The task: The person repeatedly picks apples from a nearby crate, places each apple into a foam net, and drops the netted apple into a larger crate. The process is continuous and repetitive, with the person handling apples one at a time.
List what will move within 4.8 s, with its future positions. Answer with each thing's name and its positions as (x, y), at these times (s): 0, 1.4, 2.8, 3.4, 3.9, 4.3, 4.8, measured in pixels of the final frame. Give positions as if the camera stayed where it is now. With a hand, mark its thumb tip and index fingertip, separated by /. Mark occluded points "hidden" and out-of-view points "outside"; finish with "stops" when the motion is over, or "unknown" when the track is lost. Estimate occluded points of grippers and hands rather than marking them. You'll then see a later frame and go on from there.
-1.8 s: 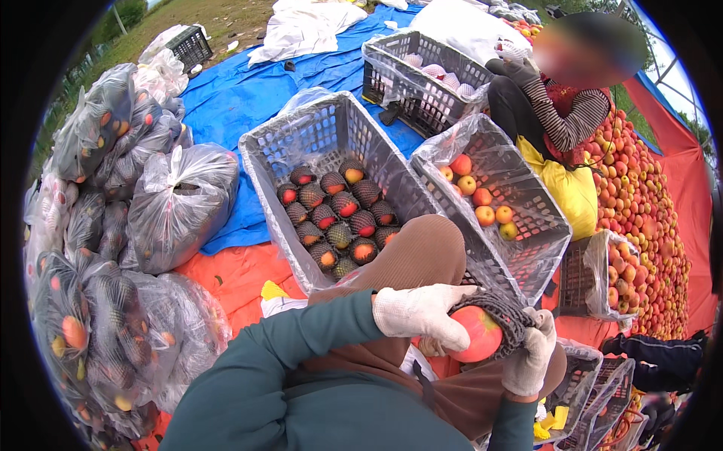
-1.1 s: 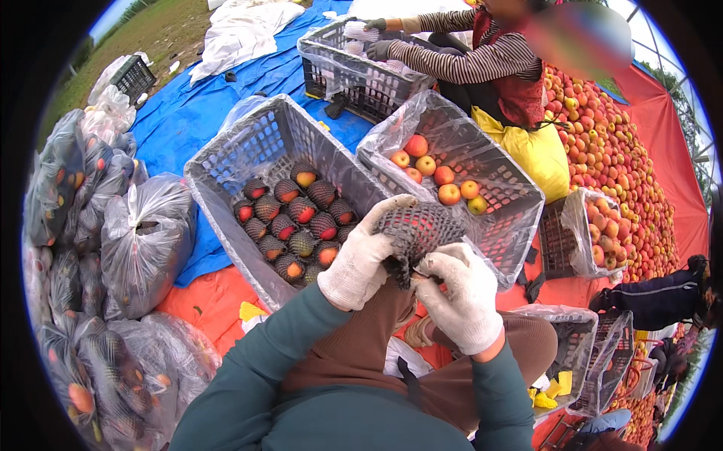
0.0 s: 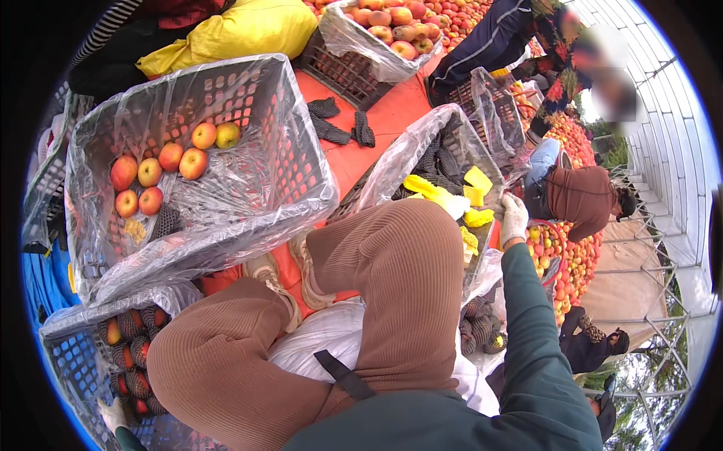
yellow-red apple: (193, 163) (193, 163) (193, 163) (193, 163) (205, 186) (193, 144) (282, 283)
black foam net: hidden (470, 160) (361, 297) (312, 322) (212, 232) (149, 225) (212, 326)
left hand: (116, 400)/(97, 392) (436, 211)/(412, 133) (378, 415)/(384, 350) outside/(380, 311) (235, 315)/(222, 188) (196, 276)/(162, 217) (338, 339)/(270, 290)
right hand: (504, 195)/(502, 193) (494, 192)/(490, 165) (286, 246)/(275, 255) (197, 164)/(198, 156) (206, 193)/(202, 175) (192, 122)/(185, 139) (338, 213)/(266, 215)

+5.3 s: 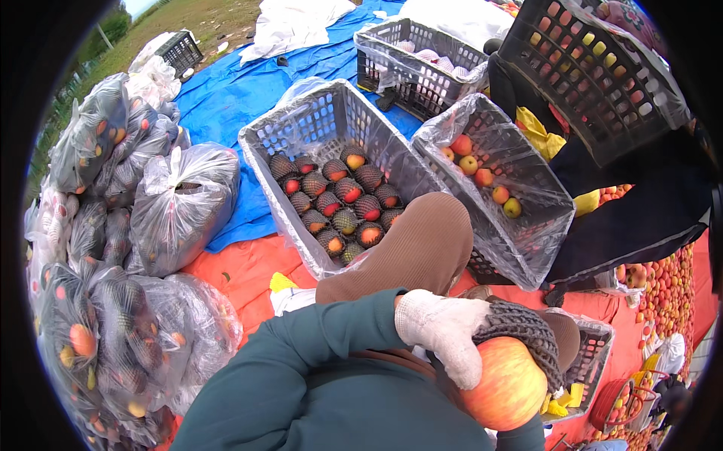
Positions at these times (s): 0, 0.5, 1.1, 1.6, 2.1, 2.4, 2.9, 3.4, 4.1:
yellow-red apple: (503, 383) (482, 213) (324, 144) hidden hidden hidden hidden hidden (324, 153)
black foam net: (522, 330) (479, 216) (323, 145) hidden hidden hidden hidden hidden (324, 153)
black foam net: hidden hidden hidden hidden hidden hidden (560, 341) (601, 360) (538, 406)
left hand: (468, 380)/(514, 352) (481, 232)/(475, 177) (334, 141)/(321, 135) (309, 153)/(303, 140) (414, 132)/(420, 133) (515, 218)/(524, 226) (532, 307)/(544, 316) (506, 319)/(520, 315) (536, 379)/(556, 369)
right hand: (493, 337)/(487, 337) (477, 289)/(485, 279) (592, 287)/(590, 288) (575, 397)/(574, 397) (568, 374)/(568, 377) (565, 367)/(567, 372) (562, 350)/(565, 356) (597, 373)/(604, 365) (570, 407)/(572, 387)

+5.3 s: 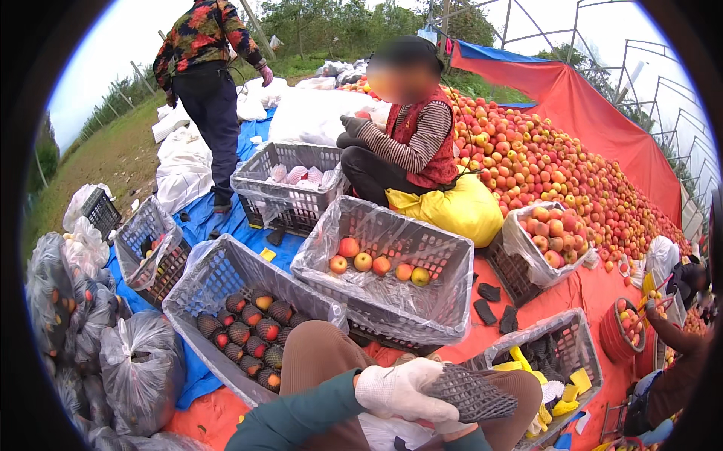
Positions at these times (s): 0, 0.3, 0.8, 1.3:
black foam net: (469, 395) (477, 393) (461, 329) (440, 284)
left hand: (447, 418)/(461, 399) (468, 395)/(481, 397) (435, 354)/(457, 347) (438, 288)/(455, 279)
right hand: (456, 361)/(445, 365) (438, 361)/(427, 365) (408, 273)/(408, 271) (375, 275)/(379, 265)

